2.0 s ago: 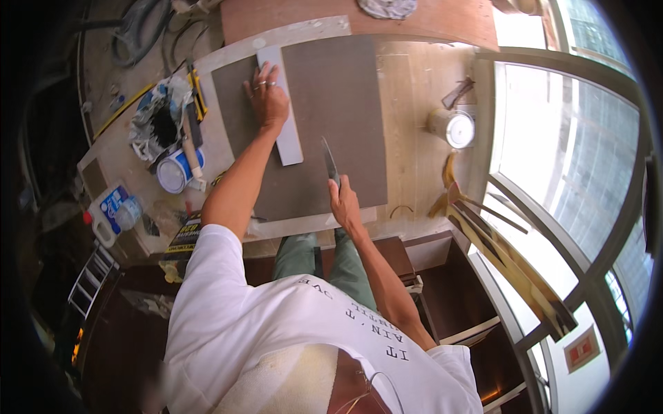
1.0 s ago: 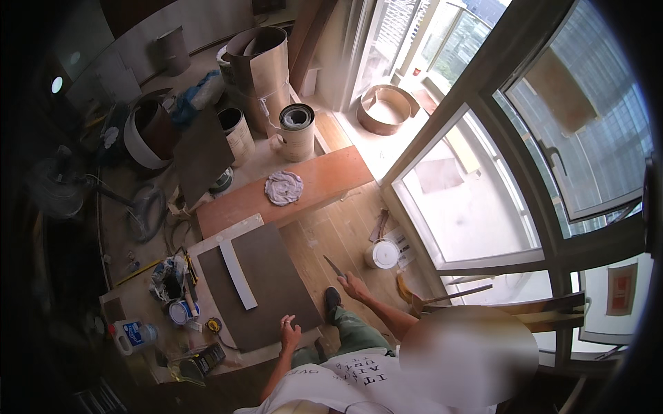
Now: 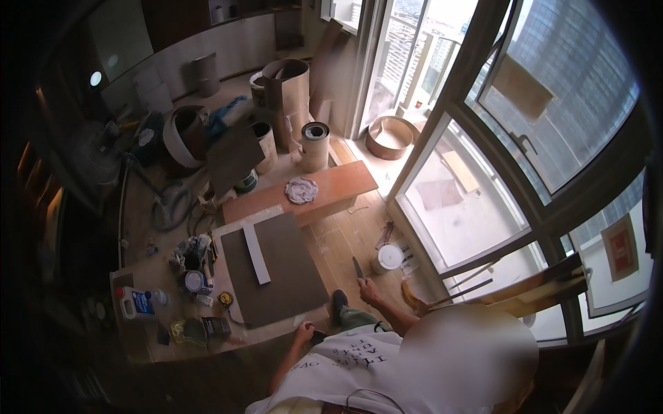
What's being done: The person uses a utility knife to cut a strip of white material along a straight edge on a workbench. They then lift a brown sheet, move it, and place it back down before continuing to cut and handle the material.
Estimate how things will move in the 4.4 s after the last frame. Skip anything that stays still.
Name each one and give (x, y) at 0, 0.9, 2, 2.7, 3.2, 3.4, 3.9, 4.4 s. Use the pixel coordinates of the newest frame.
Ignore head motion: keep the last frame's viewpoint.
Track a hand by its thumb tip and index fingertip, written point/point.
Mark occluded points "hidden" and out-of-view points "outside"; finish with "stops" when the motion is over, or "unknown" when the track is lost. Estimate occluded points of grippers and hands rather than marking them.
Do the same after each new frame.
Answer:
knife with taped handle: (358, 271) (314, 291) (295, 299) (222, 276) (297, 41) (224, 96) (98, 324) (296, 288)
left hand: (314, 326)/(311, 321) (308, 339)/(304, 334) (305, 332)/(302, 326) (299, 347)/(296, 343) (300, 352)/(297, 349) (295, 349)/(294, 345) (290, 348)/(288, 342) (297, 354)/(296, 352)
right hand: (358, 278)/(361, 286) (317, 300)/(322, 303) (299, 305)/(306, 309) (230, 298)/(220, 289) (261, 63)/(260, 36) (184, 127)/(171, 95) (136, 350)/(122, 338) (303, 297)/(298, 292)

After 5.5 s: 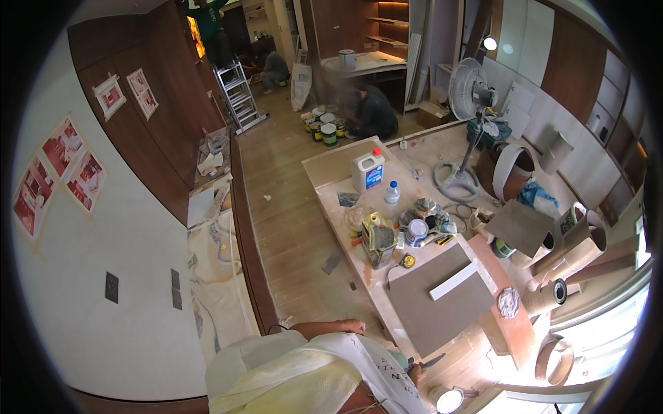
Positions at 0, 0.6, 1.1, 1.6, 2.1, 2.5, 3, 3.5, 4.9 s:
knife with taped handle: (427, 364) (424, 366) (424, 368) (423, 367) (420, 366) (422, 364) (432, 374) (424, 365) (465, 335)
left hand: (361, 334)/(363, 332) (362, 338)/(363, 334) (363, 337)/(365, 334) (364, 338)/(366, 337) (363, 338)/(365, 335) (365, 337)/(368, 334) (369, 340)/(371, 337) (366, 339)/(369, 337) (412, 318)/(414, 319)
right hand: (414, 363)/(418, 360) (410, 366)/(414, 364) (410, 368)/(414, 366) (409, 368)/(414, 366) (406, 367)/(410, 365) (408, 368)/(411, 366) (412, 370)/(416, 369) (409, 369)/(415, 367) (455, 338)/(456, 337)

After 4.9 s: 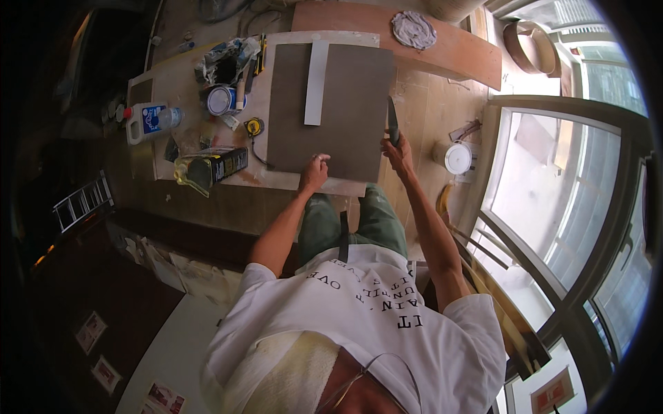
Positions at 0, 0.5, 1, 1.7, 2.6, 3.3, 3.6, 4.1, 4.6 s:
knife with taped handle: (393, 124) (354, 114) (340, 64) (333, 62) (330, 65) (324, 116) (322, 135) (338, 77) (332, 60)
left hand: (323, 163)/(326, 158) (310, 79)/(310, 69) (318, 78)/(321, 61) (318, 77)/(321, 62) (324, 77)/(321, 62) (316, 78)/(320, 61) (320, 76)/(323, 59) stops
right hand: (384, 141)/(386, 133) (345, 116)/(349, 117) (341, 68)/(336, 80) (334, 66)/(332, 79) (325, 71)/(333, 77) (322, 122)/(329, 127) (319, 142)/(327, 145) (332, 86)/(336, 93) (329, 66)/(332, 75)

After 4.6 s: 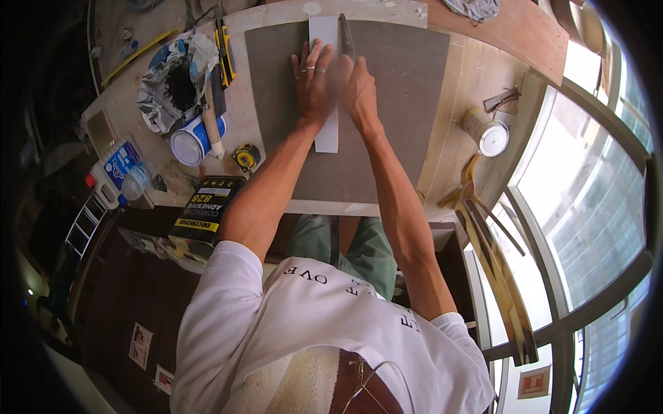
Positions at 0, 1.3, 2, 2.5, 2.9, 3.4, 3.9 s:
knife with taped handle: (348, 45) (349, 47) (350, 52) (358, 63) (349, 45) stops
left hand: (331, 69)/(332, 48) (332, 69)/(331, 47) (334, 67)/(334, 47) (322, 70)/(332, 47) (327, 69)/(332, 46) (346, 68)/(334, 49) (345, 69)/(335, 49)
right hand: (345, 59)/(349, 68) (345, 59)/(350, 66) (342, 72)/(353, 77) (349, 79)/(357, 84) (346, 59)/(353, 65) stops

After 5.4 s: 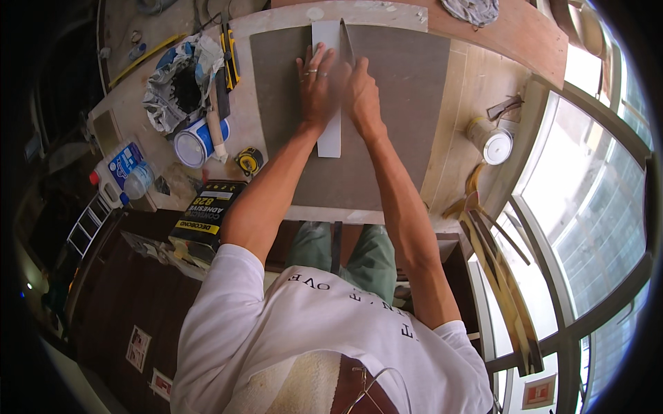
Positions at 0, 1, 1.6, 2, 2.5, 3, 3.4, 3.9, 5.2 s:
knife with taped handle: (349, 50) (346, 157) (324, 184) (325, 200) (325, 200) (325, 200) (325, 200) (325, 200) (374, 211)
white straight-edge strip: (328, 87) (329, 85) (329, 85) (328, 84) (328, 84) (327, 85) (328, 84) (327, 92) (322, 126)
left hand: (340, 73)/(334, 52) (323, 72)/(334, 48) (323, 71)/(332, 47) (321, 73)/(331, 47) (323, 75)/(333, 49) (324, 72)/(332, 48) (325, 65)/(332, 44) (316, 115)/(312, 98) (338, 161)/(309, 143)
right hand: (344, 67)/(354, 69) (342, 169)/(355, 162) (333, 201)/(338, 185) (436, 92)/(456, 83) (421, 77)/(435, 92) (436, 116)/(449, 107) (405, 183)/(413, 171) (366, 188)/(371, 174) (367, 212)/(375, 202)

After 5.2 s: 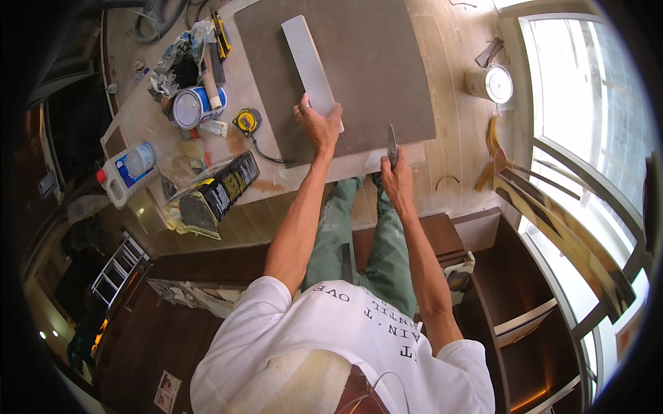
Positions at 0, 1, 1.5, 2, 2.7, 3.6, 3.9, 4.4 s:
knife with taped handle: (393, 149) (411, 148) (411, 144) (410, 145) (409, 145) (409, 144) (410, 145) (403, 136)
white straight-edge strip: (312, 72) (309, 58) stops
left hand: (338, 104)/(305, 96) (328, 89)/(297, 78) (331, 90)/(298, 79) (331, 89)/(299, 78) (332, 88)/(299, 78) (333, 89)/(298, 77) (320, 76)/(289, 51) (344, 112)/(321, 85)
right hand: (386, 158)/(393, 148) (404, 158)/(410, 148) (405, 156)/(410, 145) (404, 157)/(411, 145) (404, 156)/(411, 145) (403, 156)/(410, 145) (403, 156)/(411, 145) (394, 140)/(402, 128)

